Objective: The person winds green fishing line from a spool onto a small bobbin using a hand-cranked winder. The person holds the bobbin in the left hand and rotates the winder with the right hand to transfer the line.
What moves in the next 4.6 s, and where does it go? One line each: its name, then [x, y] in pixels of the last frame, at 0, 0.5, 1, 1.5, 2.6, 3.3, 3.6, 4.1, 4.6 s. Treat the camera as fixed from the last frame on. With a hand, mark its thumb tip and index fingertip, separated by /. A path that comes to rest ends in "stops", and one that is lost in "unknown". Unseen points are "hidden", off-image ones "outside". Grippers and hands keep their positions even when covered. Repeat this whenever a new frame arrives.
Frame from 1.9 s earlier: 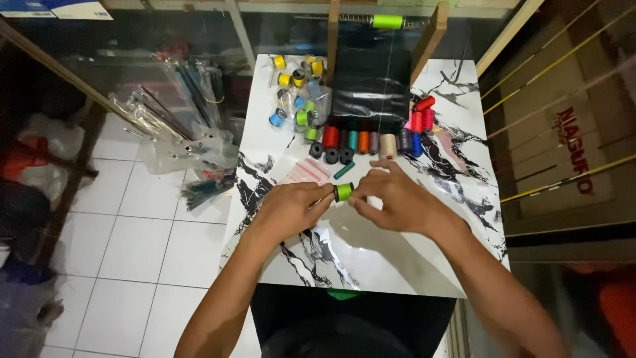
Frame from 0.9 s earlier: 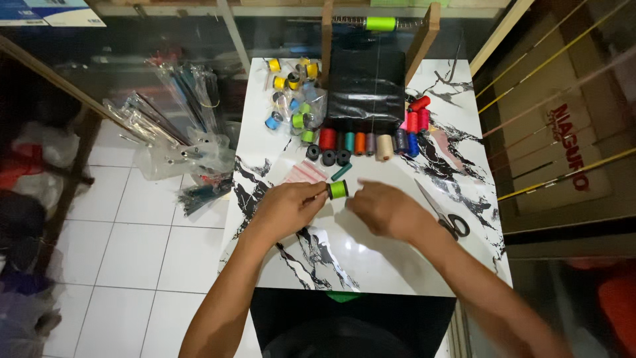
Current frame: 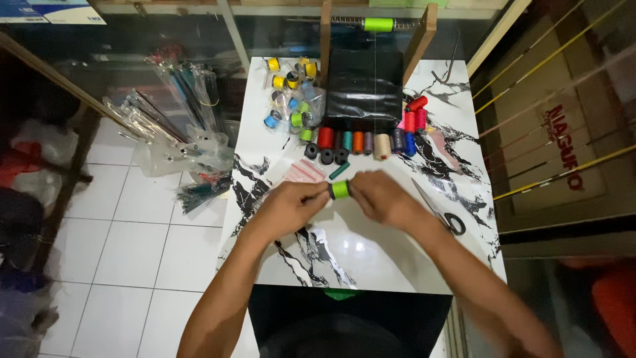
left hand: [326, 194]/[331, 185] [328, 207]/[335, 199] [324, 205]/[333, 195] [327, 202]/[331, 193] [322, 199]/[332, 185] [319, 187]/[325, 179] [321, 195]/[320, 190] [321, 198]/[323, 194] [322, 203]/[323, 202]
right hand: [352, 192]/[353, 197] [354, 195]/[350, 194] [354, 206]/[354, 202] [352, 206]/[348, 206] [358, 202]/[350, 193] [347, 195]/[338, 200] [344, 204]/[335, 199] [342, 216]/[340, 221] [339, 219]/[345, 221]

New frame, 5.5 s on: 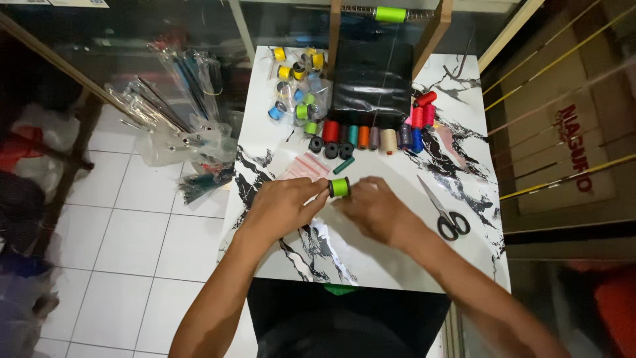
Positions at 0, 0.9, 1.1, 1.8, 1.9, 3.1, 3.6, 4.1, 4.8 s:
small black bobbin with green line: [340, 187] [347, 197] [337, 185] [340, 193] [345, 200] [345, 198] [342, 203] [349, 213] [346, 212]
left hand: [327, 192]/[328, 191] [333, 202]/[336, 197] [325, 192]/[326, 190] [327, 199]/[330, 197] [330, 202]/[336, 199] [333, 202]/[334, 201] [330, 210]/[334, 205] [335, 220]/[342, 210] [333, 218]/[339, 209]
right hand: [350, 212]/[343, 209] [353, 172]/[354, 175] [348, 218]/[348, 221] [348, 219]/[345, 225] [351, 182]/[348, 187] [354, 187]/[359, 197] [354, 216]/[354, 223] [354, 190]/[354, 199] [348, 197]/[349, 204]

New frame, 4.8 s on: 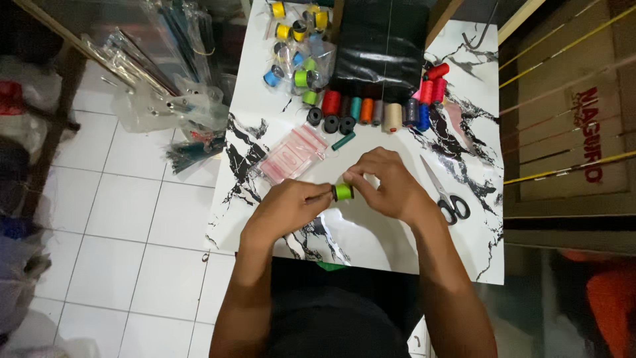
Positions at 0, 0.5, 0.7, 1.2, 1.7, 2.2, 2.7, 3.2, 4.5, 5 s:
small black bobbin with green line: [343, 192] [331, 169] [347, 191] [342, 190] [346, 191] [353, 183] [354, 189] [353, 197] [334, 170] [336, 164]
left hand: [329, 198]/[335, 188] [319, 177]/[320, 170] [331, 198]/[336, 191] [326, 197]/[336, 186] [327, 198]/[336, 186] [336, 186]/[341, 178] [336, 193]/[344, 183] [335, 199]/[340, 192] [316, 179]/[321, 167] [319, 169]/[321, 161]
right hand: [346, 176]/[346, 184] [346, 196]/[341, 197] [352, 175]/[350, 178] [357, 164]/[348, 170] [355, 148]/[351, 153] [360, 160]/[353, 157] [353, 161]/[352, 161] [363, 174]/[355, 176] [343, 200]/[344, 207] [342, 194]/[340, 199]

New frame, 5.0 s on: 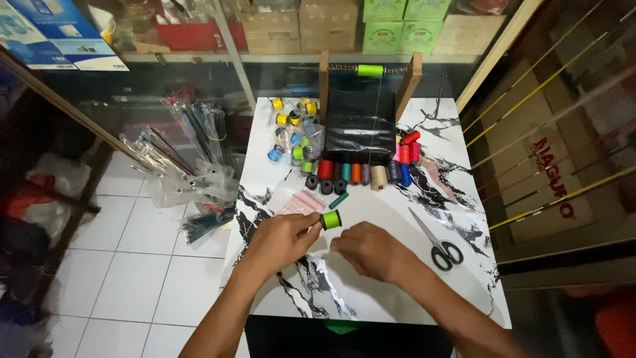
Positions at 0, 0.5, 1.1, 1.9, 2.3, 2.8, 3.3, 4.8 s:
small black bobbin with green line: [331, 220] [333, 222] [333, 226] [339, 225] [336, 228] [337, 241] [334, 247] [343, 243]
left hand: [317, 226]/[319, 219] [320, 226]/[322, 224] [323, 233]/[323, 228] [322, 233]/[314, 246] [320, 235]/[313, 247] [318, 247]/[326, 245] [311, 260]/[322, 254] [328, 252]/[337, 246]
right hand: [340, 247]/[339, 252] [346, 252]/[344, 254] [342, 257]/[340, 258] [347, 215]/[343, 215] [345, 236]/[346, 241] [346, 241]/[345, 242] [342, 249]/[343, 250] [347, 249]/[358, 256]

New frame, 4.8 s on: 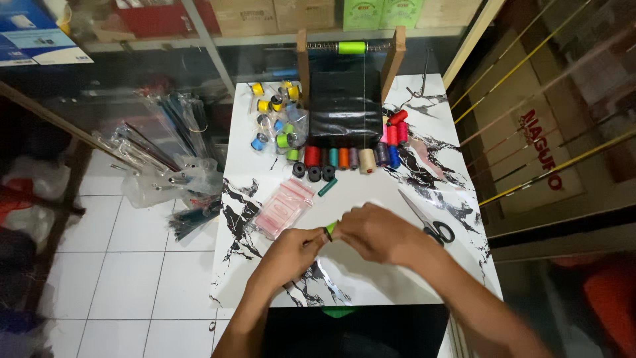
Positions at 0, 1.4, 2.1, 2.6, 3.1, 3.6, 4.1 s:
small black bobbin with green line: [333, 231] [319, 219] [338, 229] [338, 234] [325, 220] [324, 217] [336, 227]
left hand: [318, 241]/[327, 234] [308, 233]/[318, 220] [321, 241]/[334, 230] [322, 242]/[331, 232] [313, 230]/[317, 231] [311, 224]/[312, 235] [320, 232]/[330, 234]
right hand: [337, 237]/[348, 243] [342, 228]/[347, 233] [345, 214]/[350, 221] [341, 214]/[342, 222] [338, 245]/[345, 251] [341, 235]/[340, 238] [340, 213]/[336, 214]

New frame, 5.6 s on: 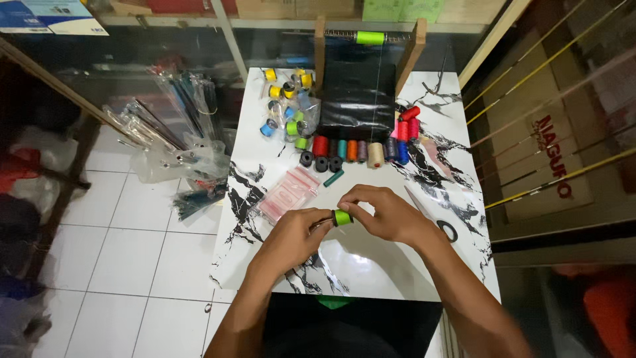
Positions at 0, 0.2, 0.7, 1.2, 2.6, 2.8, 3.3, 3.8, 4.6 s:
small black bobbin with green line: [342, 217] [342, 216] [328, 197] [354, 227] [340, 224] [326, 202] [327, 211] [343, 225] [344, 234]
left hand: [329, 223]/[340, 215] [326, 222]/[338, 217] [316, 207]/[325, 204] [334, 229]/[348, 219] [325, 233]/[337, 226] [317, 210]/[326, 201] [312, 225]/[321, 214] [325, 233]/[336, 225] [327, 238]/[336, 240]
right hand: [348, 206]/[336, 208] [346, 202]/[335, 204] [349, 217]/[338, 214] [342, 197]/[338, 196] [345, 212]/[339, 217] [334, 228]/[331, 231] [338, 209]/[331, 211] [341, 204]/[331, 202] [336, 220]/[342, 224]

